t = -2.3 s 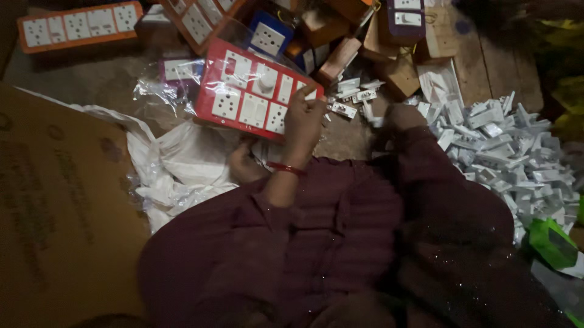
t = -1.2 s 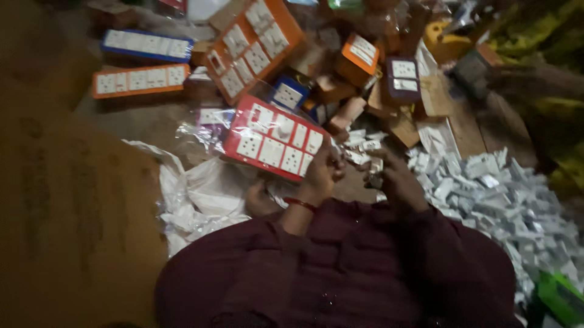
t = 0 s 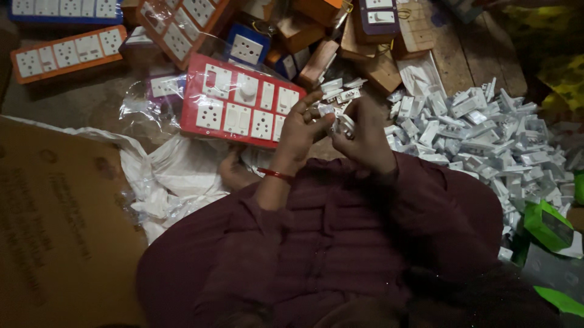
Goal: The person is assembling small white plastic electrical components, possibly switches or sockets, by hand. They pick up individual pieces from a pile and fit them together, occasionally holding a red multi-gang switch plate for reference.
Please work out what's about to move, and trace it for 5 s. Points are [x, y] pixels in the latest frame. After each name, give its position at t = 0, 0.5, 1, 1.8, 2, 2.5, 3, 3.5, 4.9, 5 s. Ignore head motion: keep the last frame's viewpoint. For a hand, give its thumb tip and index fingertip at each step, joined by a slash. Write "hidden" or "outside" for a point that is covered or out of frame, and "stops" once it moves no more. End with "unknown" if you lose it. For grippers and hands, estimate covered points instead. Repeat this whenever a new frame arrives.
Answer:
small white switch: [341, 121] [330, 112] [329, 112] [327, 116] [326, 115] [332, 114] [340, 113] [347, 114] [330, 105] [328, 104]
left hand: [333, 116]/[323, 91] [333, 116]/[321, 91] [338, 118]/[322, 93] [333, 115]/[314, 104] [330, 113]/[311, 103] [340, 122]/[331, 89] [349, 125]/[340, 88] [353, 126]/[346, 87] [332, 112]/[326, 76] [333, 111]/[326, 78]
right hand: [335, 131]/[351, 114] [341, 122]/[340, 104] [328, 150]/[340, 111] [327, 147]/[335, 123] [328, 143]/[339, 130] [334, 139]/[344, 119] [338, 132]/[349, 125] [341, 133]/[349, 111] [338, 126]/[342, 106] [337, 128]/[340, 111]

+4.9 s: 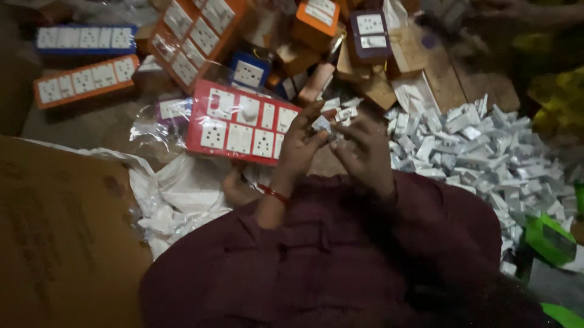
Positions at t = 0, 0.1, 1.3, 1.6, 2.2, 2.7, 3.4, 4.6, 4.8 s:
small white switch: [323, 126] [322, 124] [331, 128] [332, 130] [316, 124] [321, 131] [325, 130] [340, 118] [331, 122]
left hand: [326, 132]/[320, 100] [327, 131]/[320, 101] [334, 132]/[328, 108] [341, 140]/[334, 112] [321, 133]/[310, 94] [325, 139]/[321, 103] [326, 136]/[323, 103] [338, 123]/[332, 91] [328, 127]/[310, 100]
right hand: [331, 144]/[334, 126] [330, 146]/[333, 131] [340, 146]/[344, 144] [349, 144]/[351, 144] [340, 139]/[343, 132] [336, 141]/[338, 135] [344, 131]/[345, 130] [372, 116]/[363, 124] [350, 133]/[347, 130]

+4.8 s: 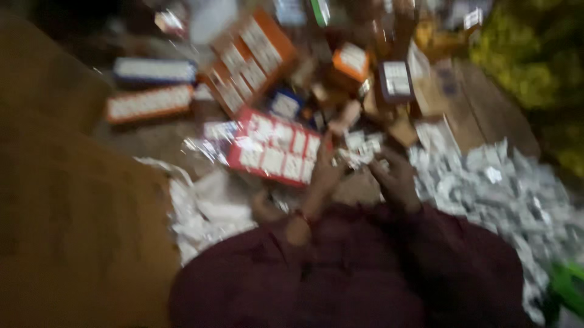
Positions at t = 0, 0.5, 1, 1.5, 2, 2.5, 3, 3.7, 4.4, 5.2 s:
small white switch: [355, 154] [337, 160] [345, 161] [356, 158] [358, 161] [366, 156] [362, 165] [357, 191] [357, 185] [353, 187]
left hand: [352, 159]/[337, 134] [349, 159]/[332, 129] [347, 155]/[339, 135] [365, 167]/[350, 134] [338, 154]/[335, 136] [350, 153]/[351, 143] [352, 152]/[350, 141] [350, 169]/[348, 161] [353, 163]/[353, 152] [332, 155]/[329, 153]
right hand: [372, 165]/[369, 163] [359, 167]/[360, 173] [357, 170]/[364, 167] [368, 164]/[372, 163] [368, 169]/[375, 171] [376, 165]/[380, 164] [373, 172]/[376, 165] [374, 186]/[370, 172] [372, 184]/[371, 173] [350, 193]/[351, 173]

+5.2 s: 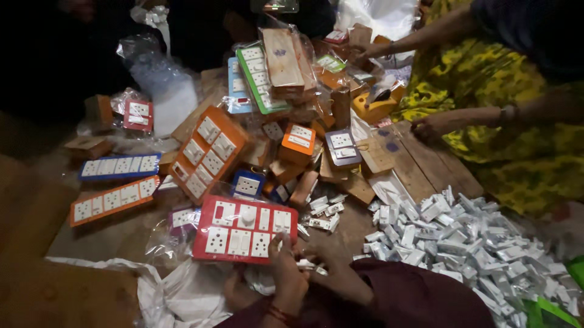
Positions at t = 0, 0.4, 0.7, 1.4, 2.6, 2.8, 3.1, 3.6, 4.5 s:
small white switch: [311, 266] [321, 238] [330, 211] [333, 236] hidden hidden hidden hidden [350, 233]
left hand: [285, 235]/[284, 232] [253, 245]/[249, 231] [207, 240]/[200, 236] [117, 274]/[164, 228] [312, 279]/[316, 268] [310, 278]/[315, 262] [313, 278]/[316, 263] [310, 268]/[305, 251] [286, 238]/[280, 226]
right hand: [308, 275]/[306, 252] [327, 252]/[325, 241] [335, 219]/[330, 217] [331, 228]/[327, 219] [309, 246]/[309, 238] [308, 248]/[306, 240] [311, 249]/[308, 239] [354, 217]/[357, 207] [376, 223]/[374, 208]

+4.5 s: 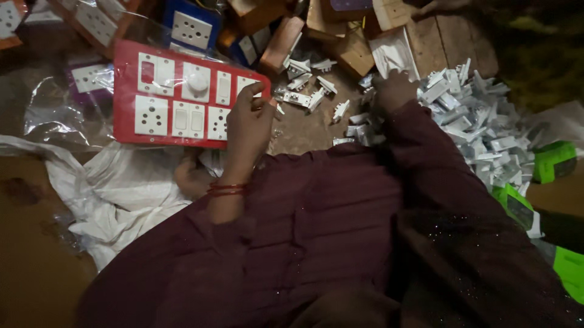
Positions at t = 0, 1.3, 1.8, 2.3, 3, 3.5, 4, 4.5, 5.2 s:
small white switch: hidden [279, 115] [275, 112] [282, 110] [271, 104] [282, 111] [285, 105] [280, 116] [281, 110]
small white switch: hidden hidden hidden [314, 93] [322, 104] [299, 122] [297, 132] hidden hidden
left hand: [272, 105]/[263, 88] [268, 101]/[280, 101] [264, 99]/[268, 94] [283, 110]/[269, 81] [269, 98]/[268, 83] [276, 108]/[288, 80] [286, 108]/[280, 80] [272, 103]/[260, 74] [292, 115]/[285, 83]
right hand: [374, 102]/[376, 83] [326, 109]/[337, 99] [330, 119]/[334, 96] [316, 104]/[305, 84] [315, 125]/[312, 92] [294, 135]/[294, 101] [288, 151]/[296, 108] [289, 143]/[297, 122] [291, 133]/[291, 104]

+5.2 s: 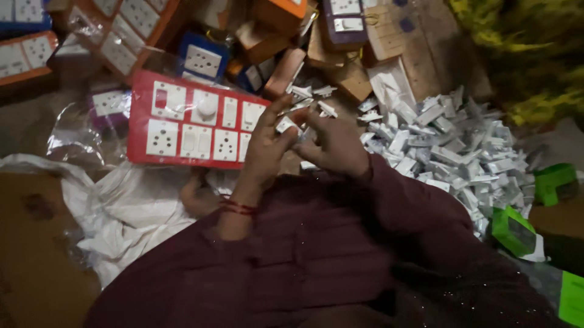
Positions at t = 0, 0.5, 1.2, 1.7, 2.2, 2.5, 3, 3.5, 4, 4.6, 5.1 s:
small white switch: [287, 126] [291, 115] [278, 110] [281, 116] [287, 116] [275, 113] [254, 108] [260, 108] [298, 121] stops
small white switch: hidden hidden [302, 126] [308, 122] [314, 117] [303, 116] [282, 115] [298, 115] [327, 88] [306, 114] [306, 114]
left hand: [298, 131]/[292, 101] [301, 122]/[290, 103] [298, 115]/[276, 92] [300, 124]/[277, 97] [309, 125]/[294, 94] [306, 124]/[288, 101] [264, 109]/[252, 96] [286, 113]/[271, 95] [286, 134]/[284, 114] [220, 114]/[225, 97] [184, 100]/[174, 88]
right hand: [296, 147]/[297, 120] [303, 135]/[305, 115] [315, 113]/[322, 101] [306, 130]/[312, 113] [313, 126]/[319, 123] [309, 128]/[318, 121] [299, 149]/[303, 133] [309, 127]/[315, 117] [340, 102]/[343, 103] [335, 123]/[331, 101] [271, 156]/[265, 140]

